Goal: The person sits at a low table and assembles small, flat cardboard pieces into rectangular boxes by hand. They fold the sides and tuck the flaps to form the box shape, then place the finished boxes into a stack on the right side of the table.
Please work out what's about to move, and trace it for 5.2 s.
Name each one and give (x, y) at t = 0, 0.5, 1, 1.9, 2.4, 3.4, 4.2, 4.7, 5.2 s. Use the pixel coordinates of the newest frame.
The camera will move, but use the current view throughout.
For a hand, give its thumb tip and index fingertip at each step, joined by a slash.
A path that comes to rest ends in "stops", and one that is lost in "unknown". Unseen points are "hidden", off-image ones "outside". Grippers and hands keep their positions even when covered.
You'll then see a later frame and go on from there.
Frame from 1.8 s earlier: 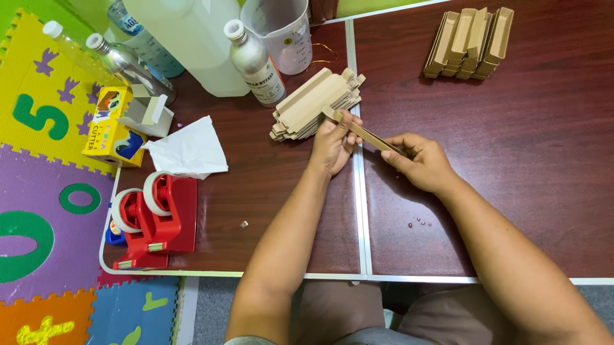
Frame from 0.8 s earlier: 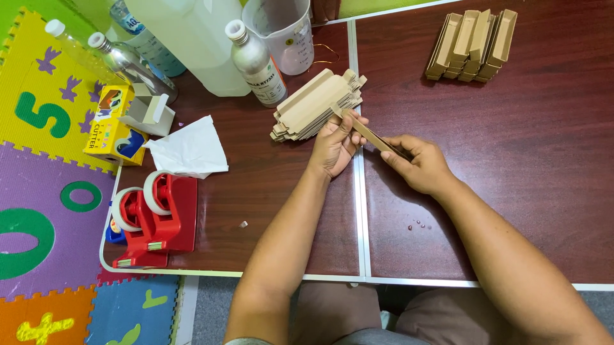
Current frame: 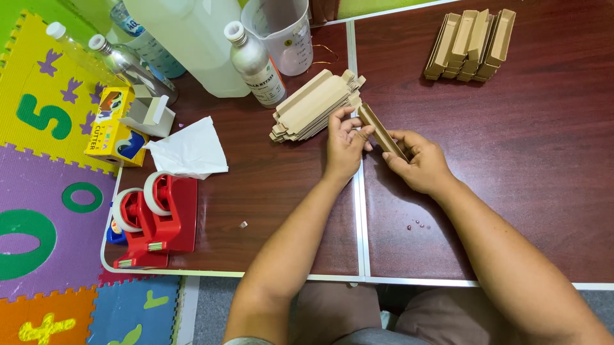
narrow brown cardboard box: (380, 131) (380, 140) (382, 141) (380, 143) (381, 143) (382, 149) (381, 146) (380, 148) (377, 136)
left hand: (372, 126)/(353, 108) (359, 120)/(355, 114) (361, 121)/(360, 114) (368, 124)/(360, 110) (364, 123)/(364, 105) (362, 125)/(362, 110) (362, 124)/(364, 111) (357, 129)/(363, 117) (337, 125)/(337, 117)

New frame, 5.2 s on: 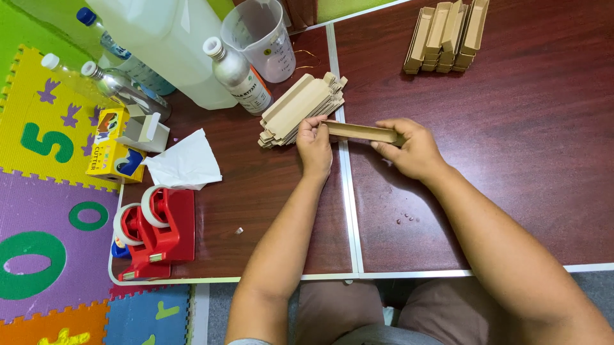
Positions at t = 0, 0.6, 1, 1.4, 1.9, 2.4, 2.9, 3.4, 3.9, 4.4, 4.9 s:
narrow brown cardboard box: (363, 132) (387, 130) (380, 138) (387, 121) (381, 131) (380, 133) (380, 136) (377, 142) (378, 142) (381, 143) (369, 135)
left hand: (323, 125)/(323, 117) (358, 148)/(363, 137) (369, 138)/(382, 133) (371, 138)/(379, 128) (371, 138)/(379, 129) (371, 136)/(379, 127) (371, 139)/(379, 121) (371, 140)/(381, 121) (371, 140)/(381, 122) (375, 145)/(383, 125) (360, 132)/(369, 118)
right hand: (376, 145)/(377, 124) (408, 116)/(414, 94) (388, 131)/(391, 99) (391, 126)/(405, 105) (390, 126)/(400, 108) (392, 126)/(417, 94) (402, 119)/(404, 106) (403, 119)/(410, 109) (406, 115)/(408, 117) (407, 118)/(411, 116) (390, 132)/(398, 102)

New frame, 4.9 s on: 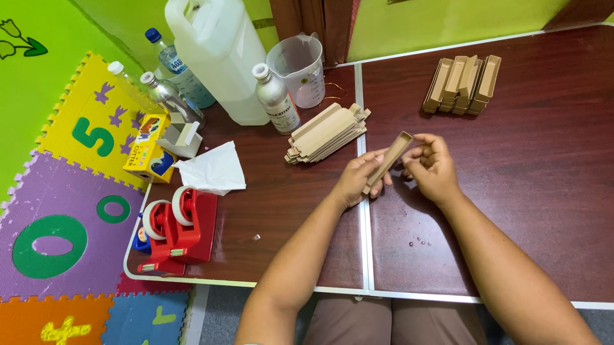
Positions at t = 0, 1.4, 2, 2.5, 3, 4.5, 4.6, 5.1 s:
narrow brown cardboard box: (389, 161) (399, 151) (397, 154) (390, 156) (390, 156) (377, 156) stops
left hand: (381, 157)/(390, 146) (380, 162)/(375, 144) (367, 158)/(371, 147) (359, 158)/(366, 147) (360, 165)/(368, 148) (349, 151)/(352, 136) (350, 154)/(353, 139) (350, 153)/(351, 131)
right hand: (408, 160)/(418, 135) (435, 147)/(435, 138) (430, 148)/(430, 140) (421, 151)/(423, 141) (421, 153)/(421, 142) (393, 168)/(401, 151) stops

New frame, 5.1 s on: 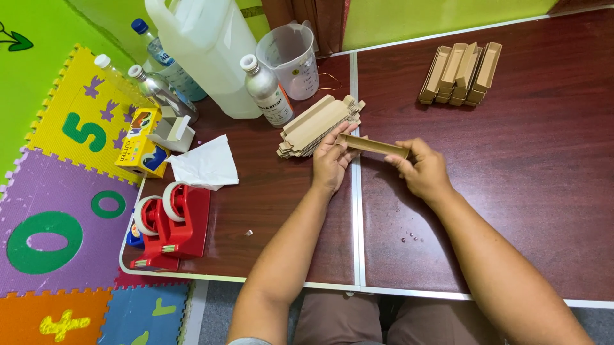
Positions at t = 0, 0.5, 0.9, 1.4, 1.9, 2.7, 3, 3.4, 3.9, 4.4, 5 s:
narrow brown cardboard box: (374, 146) (373, 146) (357, 161) (355, 165) (353, 165) (356, 170) (357, 172) (365, 181) (347, 158) (353, 156) (354, 146)
left hand: (346, 146)/(346, 123) (342, 135)/(346, 125) (336, 133)/(348, 123) (339, 135)/(352, 127) (338, 134)/(352, 126) (342, 137)/(355, 130) (348, 140)/(361, 134) (362, 146)/(372, 140) (322, 133)/(330, 122) (347, 143)/(341, 119) (346, 141)/(331, 117)
right hand: (391, 159)/(398, 144) (389, 162)/(395, 149) (364, 203)/(370, 173) (363, 204)/(365, 194) (361, 201)/(365, 197) (364, 208)/(357, 167) (351, 210)/(359, 155) (355, 195)/(365, 153) (361, 197)/(362, 176) (363, 192)/(370, 187) (376, 173)/(381, 154)

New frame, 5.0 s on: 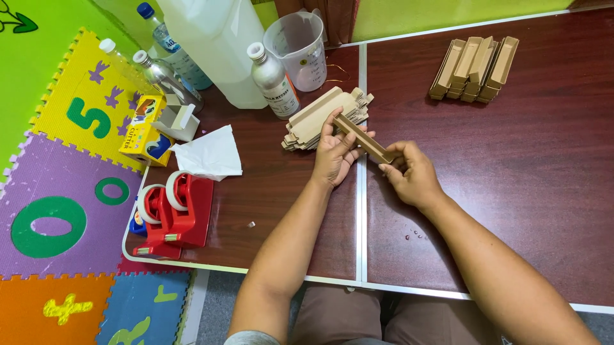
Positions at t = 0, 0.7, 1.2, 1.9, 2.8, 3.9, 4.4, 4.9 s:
narrow brown cardboard box: (363, 139) (389, 142) (390, 148) (390, 149) (389, 152) (388, 154) (389, 146) (391, 145)
left hand: (354, 134)/(340, 109) (365, 144)/(358, 132) (364, 152)/(366, 144) (363, 154)/(365, 145) (367, 156)/(365, 147) (372, 154)/(371, 153) (367, 152)/(366, 137) (362, 148)/(360, 137)
right hand: (383, 168)/(390, 149) (416, 151)/(415, 135) (416, 154)/(416, 141) (417, 154)/(414, 142) (409, 158)/(410, 147) (406, 157)/(407, 154) (410, 153)/(409, 143) (413, 153)/(416, 136)

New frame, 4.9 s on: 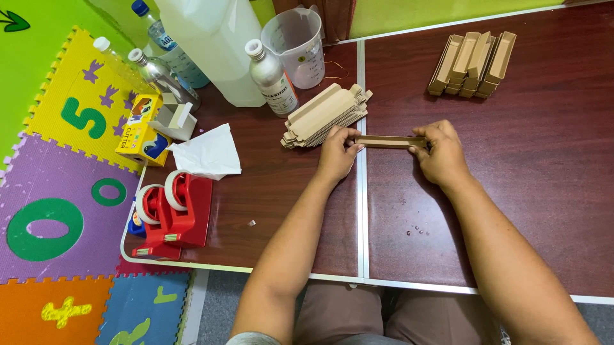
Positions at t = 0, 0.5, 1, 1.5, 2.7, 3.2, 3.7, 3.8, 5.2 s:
narrow brown cardboard box: (390, 142) (390, 140) (392, 132) (390, 133) (376, 139) (370, 138) (371, 140) (372, 140) (499, 54)
left hand: (361, 145)/(359, 134) (362, 145)/(358, 141) (366, 141)/(361, 140) (359, 137)/(355, 133) (346, 136)/(349, 127) (341, 132)/(343, 123) (339, 135)/(340, 128) (339, 134)/(340, 128) (350, 138)/(353, 136)
right hand: (412, 149)/(415, 132) (415, 153)/(422, 131) (426, 129)/(434, 115) (420, 133)/(418, 120) (393, 149)/(392, 139) (392, 155)/(389, 139) (393, 156)/(392, 140) (394, 155)/(393, 140) (489, 66)/(507, 73)

